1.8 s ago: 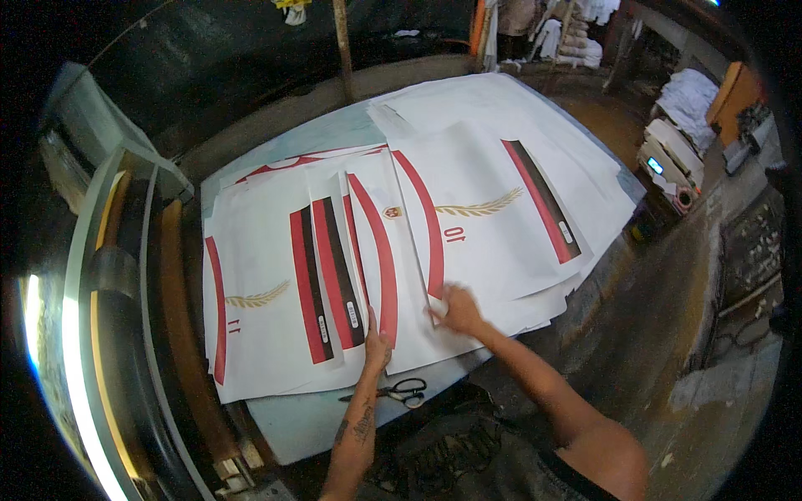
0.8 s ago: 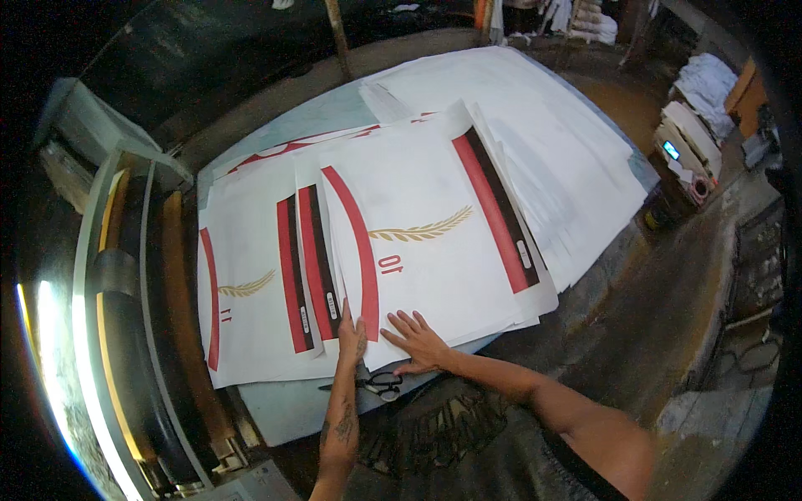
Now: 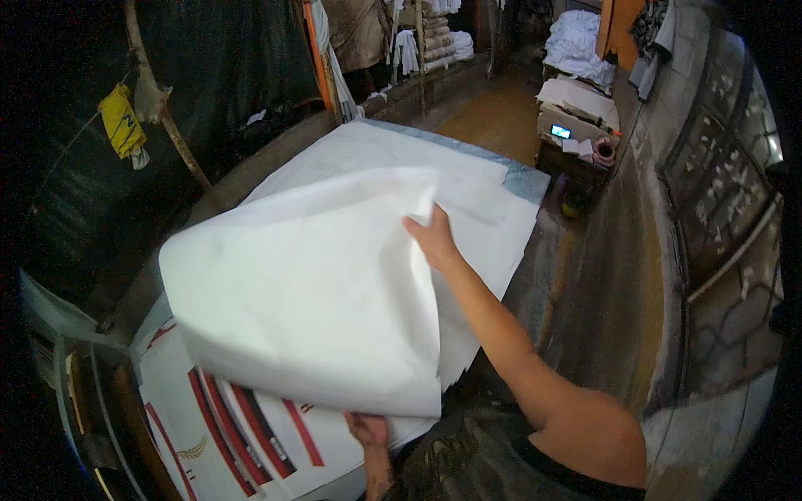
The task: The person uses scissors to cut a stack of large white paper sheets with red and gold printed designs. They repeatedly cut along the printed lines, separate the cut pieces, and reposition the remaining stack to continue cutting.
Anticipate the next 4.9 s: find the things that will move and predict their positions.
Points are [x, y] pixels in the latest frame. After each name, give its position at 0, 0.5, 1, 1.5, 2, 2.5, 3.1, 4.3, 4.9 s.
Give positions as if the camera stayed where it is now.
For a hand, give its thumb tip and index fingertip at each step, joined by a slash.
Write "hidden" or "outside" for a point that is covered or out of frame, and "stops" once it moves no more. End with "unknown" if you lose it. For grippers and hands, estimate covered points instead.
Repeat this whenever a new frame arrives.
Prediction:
printed paper sheet, number 10: [313, 288] [440, 259] [452, 245] [441, 227] [439, 240] [443, 236] [438, 234] [392, 264] [392, 264]
printed paper sheet, number 11: [194, 445] [194, 445] [194, 445] [194, 445] [194, 445] [194, 445] [194, 445] [198, 450] [216, 446]
left hand: [342, 409]/[352, 387] [426, 338]/[411, 339] [422, 307]/[402, 314] [395, 318]/[371, 314] [394, 327]/[374, 325] [386, 313]/[362, 318] [389, 321]/[366, 322] [274, 463]/[253, 469] [288, 480]/[277, 474]
right hand: [404, 219]/[409, 204] [538, 269]/[544, 264] [552, 251]/[567, 247] [514, 233]/[521, 225] [517, 250]/[528, 248] [508, 246]/[517, 241] [507, 247]/[517, 238] [374, 349]/[367, 341] [270, 457]/[277, 450]

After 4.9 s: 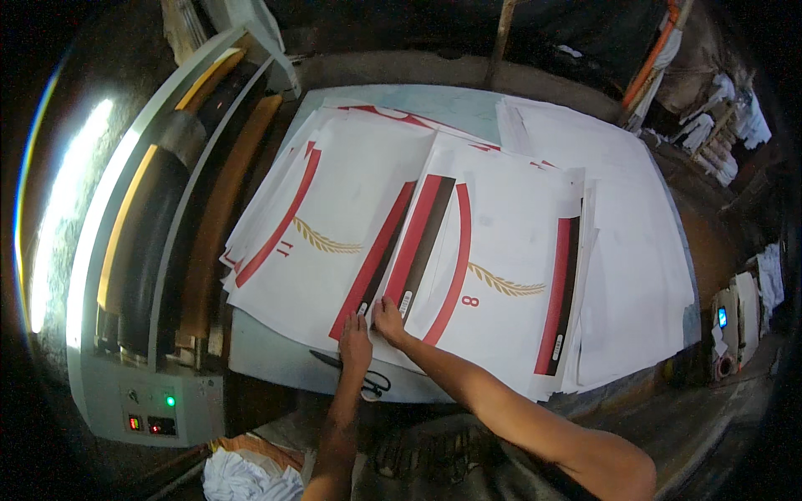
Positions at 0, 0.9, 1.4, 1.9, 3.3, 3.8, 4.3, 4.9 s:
printed paper sheet, number 11: [323, 238] [383, 245] [400, 250] [459, 256] [652, 300] [645, 294] [634, 295] [625, 293]
left hand: [364, 329]/[359, 315] [330, 325]/[320, 319] [326, 302]/[317, 292] [437, 292]/[433, 264] [588, 366]/[596, 354] [573, 371]/[586, 356] [592, 386]/[598, 356] [531, 363]/[526, 353]
right hand: [374, 299]/[382, 297] [448, 295]/[450, 294] [406, 299]/[431, 277] [462, 228]/[473, 204] [657, 370]/[660, 371] [660, 342]/[663, 343] [661, 337]/[666, 336] [627, 318]/[630, 309]

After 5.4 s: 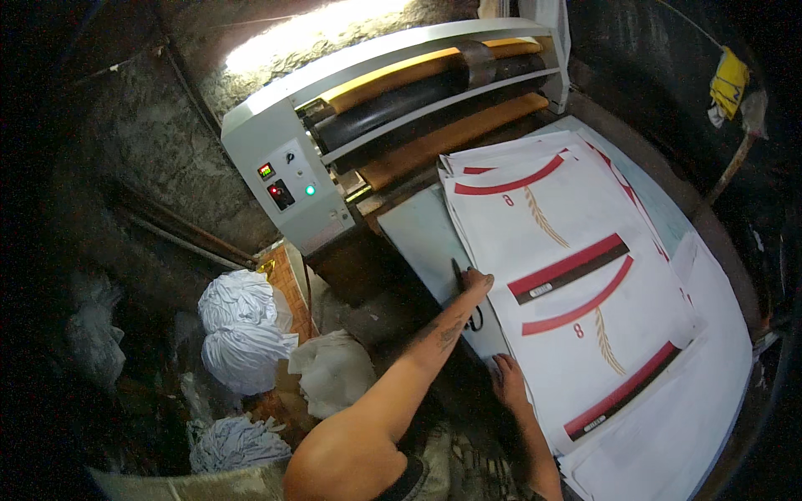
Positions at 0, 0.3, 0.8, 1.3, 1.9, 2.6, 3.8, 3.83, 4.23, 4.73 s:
black-handled scissors: [469, 307] [470, 310] [471, 329] [473, 367] [485, 344] [532, 314] [651, 241] [650, 243] [589, 318] [556, 350]
printed paper sheet, number 8: [604, 341] [604, 341] [604, 341] [604, 341] [601, 351] [601, 347] [614, 360] stops
printed paper sheet, number 9: [541, 219] [544, 222] [538, 226] [543, 225] [543, 223] [545, 222] [547, 217] [545, 215] [551, 206] [551, 206]
left hand: [487, 282]/[478, 278] [486, 279]/[480, 275] [492, 288]/[493, 288] [492, 312]/[492, 316] [512, 324]/[513, 322] [505, 320]/[505, 316] [475, 315]/[472, 316] [476, 313]/[473, 315] [488, 305]/[481, 314] [488, 309]/[482, 309]
right hand: [495, 372]/[498, 358] [462, 335]/[471, 323] [459, 349]/[467, 347] [452, 379]/[445, 390] [481, 355]/[458, 359] [523, 316]/[505, 328] [641, 242]/[634, 256] [636, 247]/[633, 262] [566, 339]/[582, 343] [531, 360]/[537, 371]

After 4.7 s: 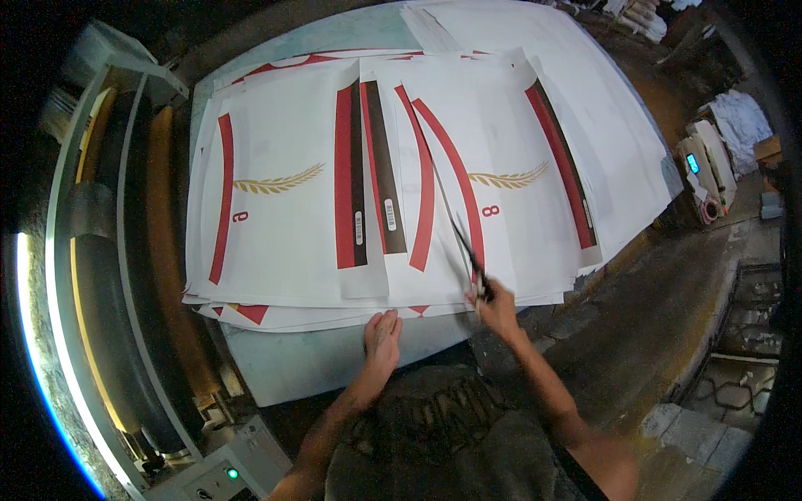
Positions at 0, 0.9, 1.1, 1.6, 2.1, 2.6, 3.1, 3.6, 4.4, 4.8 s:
black-handled scissors: [476, 267] [417, 333] [415, 328] [412, 292] [406, 210] [399, 139] [394, 64] [460, 320] [412, 332] [412, 332]
printed paper sheet, number 8: [508, 178] [508, 178] [508, 178] [508, 178] [508, 178] [508, 178] [508, 178] [508, 178] [495, 163] [492, 173]
left hand: [389, 317]/[381, 314] [392, 278]/[387, 280] [394, 282]/[388, 284] [395, 286]/[392, 291] [391, 296]/[386, 297] [386, 303]/[386, 309] [388, 325]/[389, 326] [407, 268]/[389, 248] [440, 262]/[414, 244] [455, 289]/[432, 260]
right hand: [470, 292]/[482, 285] [419, 337]/[412, 354] [414, 333]/[410, 350] [406, 297]/[406, 318] [399, 216]/[399, 241] [394, 145]/[396, 172] [387, 73]/[392, 93] [470, 337]/[469, 323] [466, 257]/[479, 220] [439, 234]/[452, 198]

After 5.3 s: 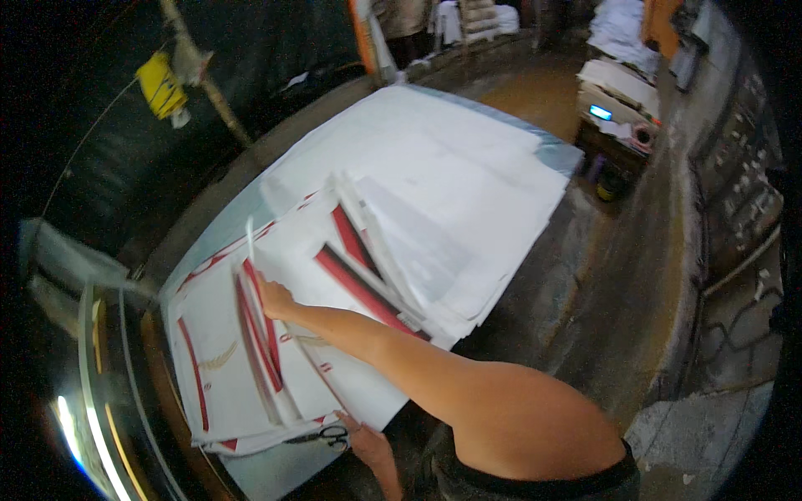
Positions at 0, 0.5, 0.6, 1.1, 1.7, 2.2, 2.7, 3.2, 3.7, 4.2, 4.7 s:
printed paper sheet, number 8: [332, 332] [398, 188] [416, 192] [460, 202] [460, 197] [440, 203] [435, 213] stops
printed paper sheet, number 9: [217, 357] [217, 357] [217, 357] [217, 357] [217, 357] [217, 357] [217, 357] [223, 363] [225, 360] [231, 360] [265, 376]
left hand: [366, 426]/[335, 411] [447, 316]/[445, 294] [474, 295]/[475, 273] [532, 214]/[530, 205] [463, 275]/[438, 276] [446, 306]/[426, 306] [360, 422]/[344, 421] [278, 427]/[264, 434] [302, 412]/[298, 401] [304, 422]/[285, 409] [243, 441]/[251, 438]
right hand: [269, 297]/[261, 268] [443, 154]/[456, 133] [456, 154]/[467, 138] [526, 239]/[519, 222] [508, 226]/[512, 220] [515, 240]/[520, 236] [446, 337]/[442, 329] [372, 414]/[370, 411] [302, 386]/[308, 379] [307, 383]/[309, 378] [366, 405]/[365, 395]

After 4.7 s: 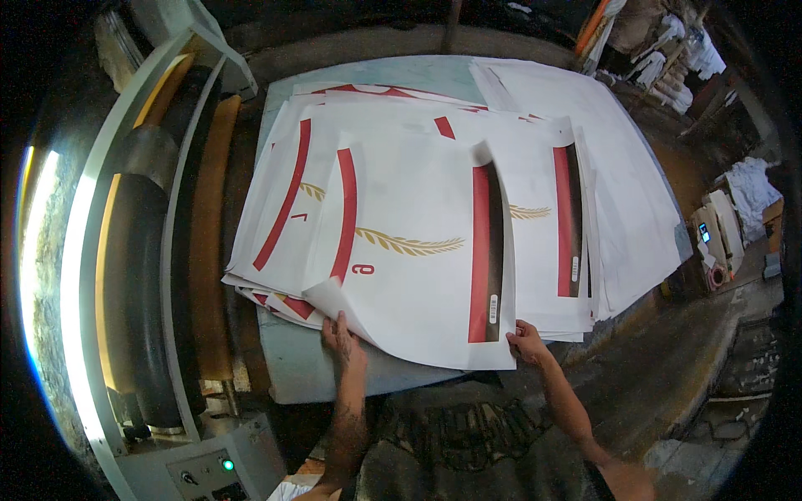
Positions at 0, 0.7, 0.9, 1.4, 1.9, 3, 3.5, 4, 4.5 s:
printed paper sheet, number 9: [411, 248] [431, 237] [442, 229] [497, 216] [568, 187] [639, 208] [629, 211] [631, 218] [626, 224]
left hand: [334, 315]/[331, 311] [348, 310]/[339, 309] [366, 312]/[354, 308] [523, 313]/[509, 285] [613, 213]/[594, 196] [613, 288]/[605, 288] [614, 288]/[605, 290] [596, 295]/[583, 292] [592, 298]/[584, 292]
right hand: [505, 335]/[505, 324] [523, 322]/[522, 309] [533, 302]/[532, 296] [562, 266]/[556, 265] [568, 303]/[531, 332] [660, 245]/[660, 237] [651, 226]/[653, 217] [648, 226]/[651, 218] [646, 242]/[646, 228]

